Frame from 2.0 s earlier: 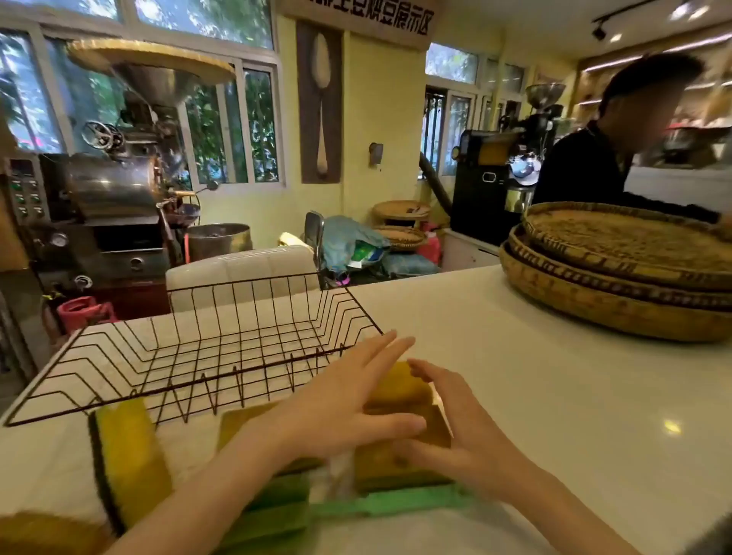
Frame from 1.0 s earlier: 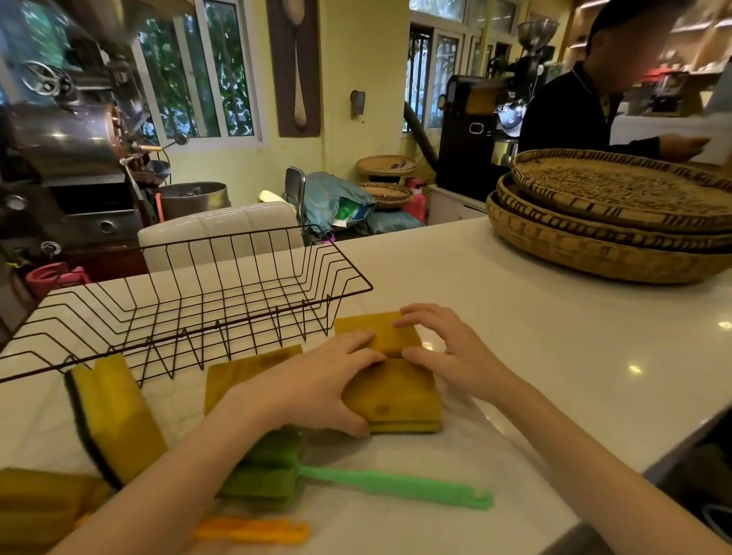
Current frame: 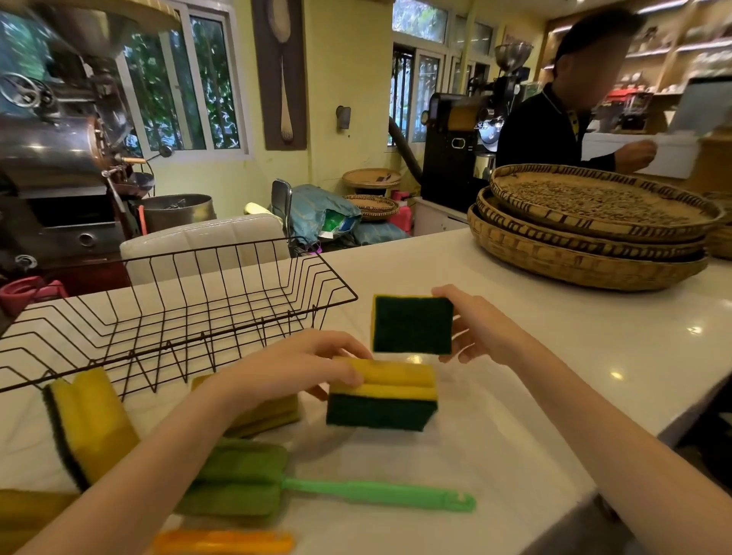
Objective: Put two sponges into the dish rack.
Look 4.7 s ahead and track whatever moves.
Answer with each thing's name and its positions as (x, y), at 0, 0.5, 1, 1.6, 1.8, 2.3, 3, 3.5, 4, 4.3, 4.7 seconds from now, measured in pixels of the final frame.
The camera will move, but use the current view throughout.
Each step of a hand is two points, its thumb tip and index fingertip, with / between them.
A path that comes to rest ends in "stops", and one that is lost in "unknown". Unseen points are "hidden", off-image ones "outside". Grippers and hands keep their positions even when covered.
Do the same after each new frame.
yellow and green sponge: (382, 395) (394, 430) (392, 428) (371, 398) (365, 406) (369, 392) (250, 254) (232, 296) stops
yellow and green sponge: (412, 325) (404, 359) (395, 348) (411, 352) (413, 354) (418, 355) (329, 238) (271, 262) (269, 283) stops
left hand: (370, 377)/(383, 360) (351, 370)/(367, 360) (414, 424)/(442, 378) (369, 362)/(398, 341) (378, 381)/(387, 358) (387, 411)/(383, 343) (276, 251)/(248, 231) (265, 283)/(231, 282) (248, 274)/(226, 281) (248, 305)/(234, 285) (233, 311)/(231, 282)
right hand: (431, 291)/(426, 317) (427, 320)/(441, 350) (383, 363)/(381, 340) (398, 351)/(408, 335) (397, 351)/(413, 334) (407, 356)/(416, 337) (320, 233)/(337, 225) (257, 258)/(277, 254) (250, 276)/(266, 270) stops

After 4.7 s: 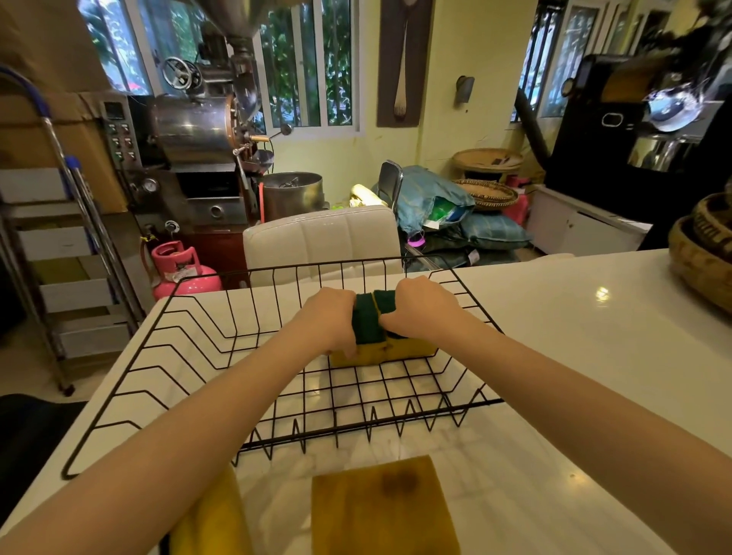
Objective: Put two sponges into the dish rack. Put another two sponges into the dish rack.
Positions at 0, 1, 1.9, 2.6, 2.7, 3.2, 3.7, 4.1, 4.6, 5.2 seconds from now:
yellow and green sponge: (382, 509) (382, 509) (379, 529) (428, 509) (427, 505) (423, 530) (424, 532) (425, 528) (430, 535) (397, 456)
yellow and green sponge: (209, 518) (209, 518) (230, 518) (229, 499) (228, 502) (250, 505) (236, 513) (235, 528) outside (223, 484)
left hand: (358, 353)/(357, 310) (369, 335)/(365, 269) outside/(266, 495) outside/(269, 505) outside/(268, 506) outside/(229, 525) (202, 549)/(184, 468) (207, 548)/(189, 484) outside outside/(204, 494)
right hand: (383, 314)/(401, 308) (355, 326)/(353, 266) outside/(358, 504) (458, 465)/(448, 508) (459, 465)/(450, 507) outside/(402, 496) outside/(402, 498) outside/(401, 496) outside/(405, 514) (403, 546)/(404, 454)

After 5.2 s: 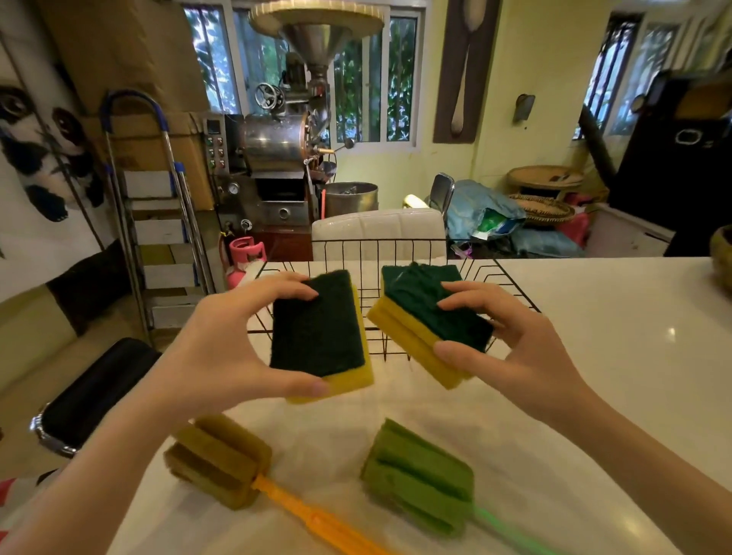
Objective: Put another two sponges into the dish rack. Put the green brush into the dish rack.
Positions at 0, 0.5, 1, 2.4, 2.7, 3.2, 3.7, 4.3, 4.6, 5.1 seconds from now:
yellow and green sponge: (430, 320) (386, 242) (359, 276) (358, 289) (362, 293) (361, 292) stops
yellow and green sponge: (321, 334) (323, 280) (318, 299) (315, 304) (314, 299) (317, 295) (315, 297) (316, 284) stops
green sponge brush: (469, 509) (469, 509) (469, 509) (469, 509) (469, 509) (469, 509) (469, 509) (469, 509) (469, 509) (485, 497)
left hand: (327, 398)/(334, 290) (324, 293)/(328, 252) (315, 305)/(325, 273) (334, 305)/(339, 272) (363, 312)/(375, 265) (359, 301)/(373, 272) (368, 300)/(375, 272) (437, 399)/(437, 272) (449, 542)/(491, 387) (448, 542)/(478, 456)
right hand: (430, 348)/(434, 305) (379, 233)/(397, 217) (340, 253)/(358, 253) (359, 289)/(350, 263) (395, 314)/(384, 263) (390, 304)/(388, 273) (392, 297)/(383, 264) (423, 366)/(420, 278) (511, 529)/(466, 400) outside/(515, 530)

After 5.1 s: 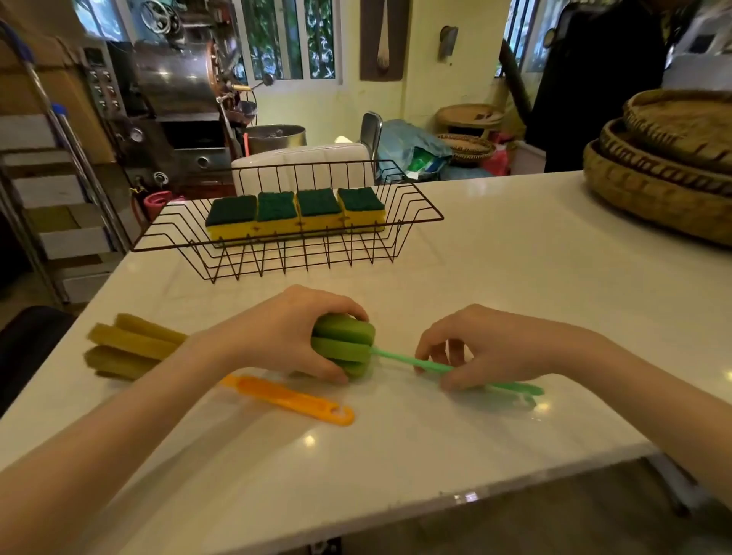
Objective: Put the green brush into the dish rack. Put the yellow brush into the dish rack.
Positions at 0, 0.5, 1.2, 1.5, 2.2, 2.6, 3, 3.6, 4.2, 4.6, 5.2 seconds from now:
green sponge brush: (391, 357) (345, 274) (274, 195) (279, 221) (274, 233) (281, 232) stops
yellow sponge brush with orange handle: (229, 381) (229, 381) (229, 381) (229, 381) (229, 381) (229, 381) (229, 381) (226, 375) (268, 191) (306, 178) (367, 103)
left hand: (355, 381)/(379, 320) (314, 296)/(327, 239) (244, 209)/(247, 165) (241, 236)/(242, 208) (239, 240)/(244, 220) (223, 200)/(229, 165) (182, 263)/(178, 153) (186, 378)/(202, 322) (244, 195)/(240, 148) (292, 174)/(283, 138) (315, 145)/(323, 136)
right hand: (434, 381)/(409, 367) (377, 281)/(363, 281) (313, 201)/(307, 191) (327, 217)/(317, 226) (323, 225)/(313, 232) (283, 206)/(273, 158) (217, 305)/(180, 197) (251, 394)/(234, 377) (297, 195)/(280, 190) (327, 172)/(317, 171) (340, 121)/(334, 112)

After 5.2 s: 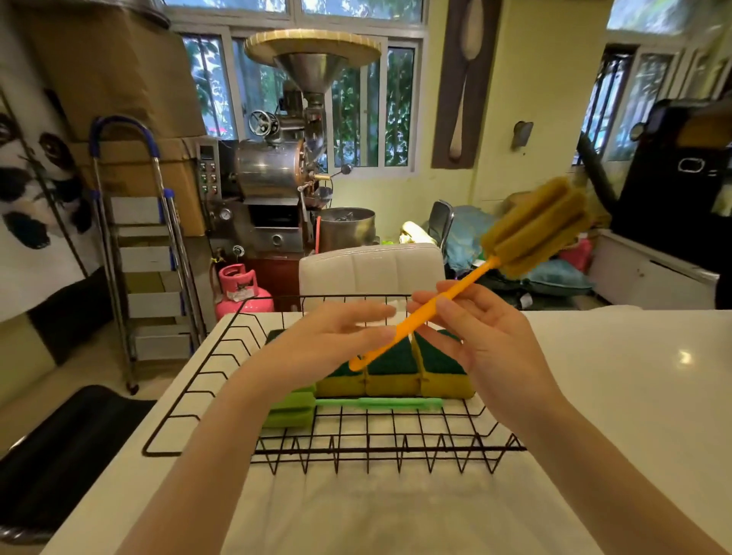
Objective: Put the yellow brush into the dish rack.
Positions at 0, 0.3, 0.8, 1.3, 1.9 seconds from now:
yellow sponge brush with orange handle: (478, 272) (460, 300) (398, 393) (396, 429) (388, 441)
left hand: (402, 329)/(410, 304) (377, 337)/(391, 334) (319, 389)/(330, 393) (344, 425)/(357, 420) (355, 419)/(362, 413)
right hand: (438, 295)/(431, 281) (402, 340)/(396, 322) (435, 415)/(413, 369) (433, 440)/(418, 411) (438, 388)/(413, 361)

